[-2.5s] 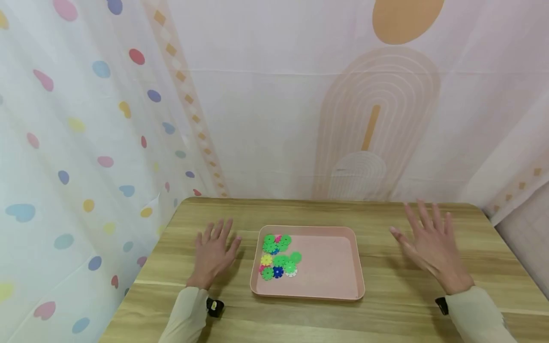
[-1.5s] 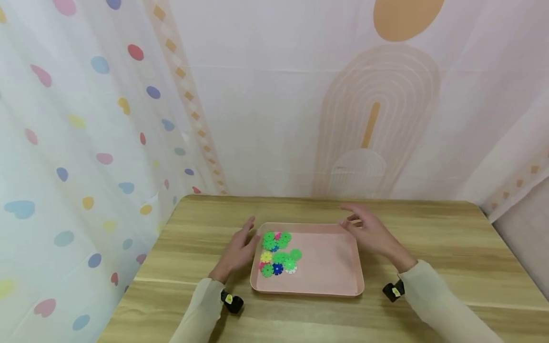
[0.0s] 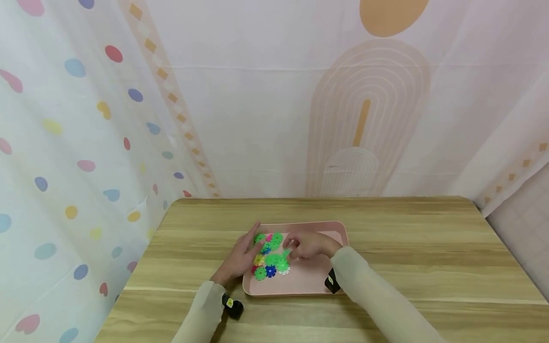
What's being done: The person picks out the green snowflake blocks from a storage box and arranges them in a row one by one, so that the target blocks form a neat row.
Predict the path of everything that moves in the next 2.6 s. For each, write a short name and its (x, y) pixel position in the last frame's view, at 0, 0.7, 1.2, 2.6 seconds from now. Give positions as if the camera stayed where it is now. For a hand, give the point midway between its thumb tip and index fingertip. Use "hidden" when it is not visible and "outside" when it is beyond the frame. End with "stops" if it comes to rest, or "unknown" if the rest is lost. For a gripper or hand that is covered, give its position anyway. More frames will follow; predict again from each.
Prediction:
green snowflake block: (287, 253) (287, 256) (290, 256) (309, 243)
right hand: (273, 253) (275, 255) (278, 256) (297, 239)

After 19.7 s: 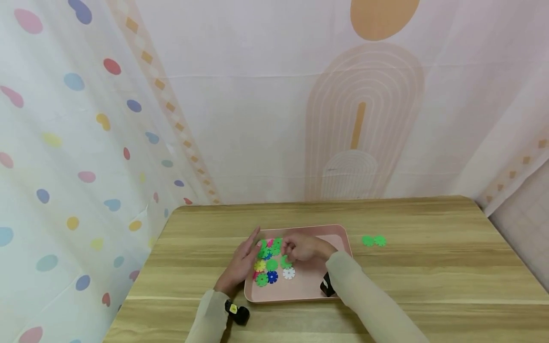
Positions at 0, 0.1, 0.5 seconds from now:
green snowflake block: (287, 262) (288, 261) (305, 250)
right hand: (274, 257) (276, 256) (291, 246)

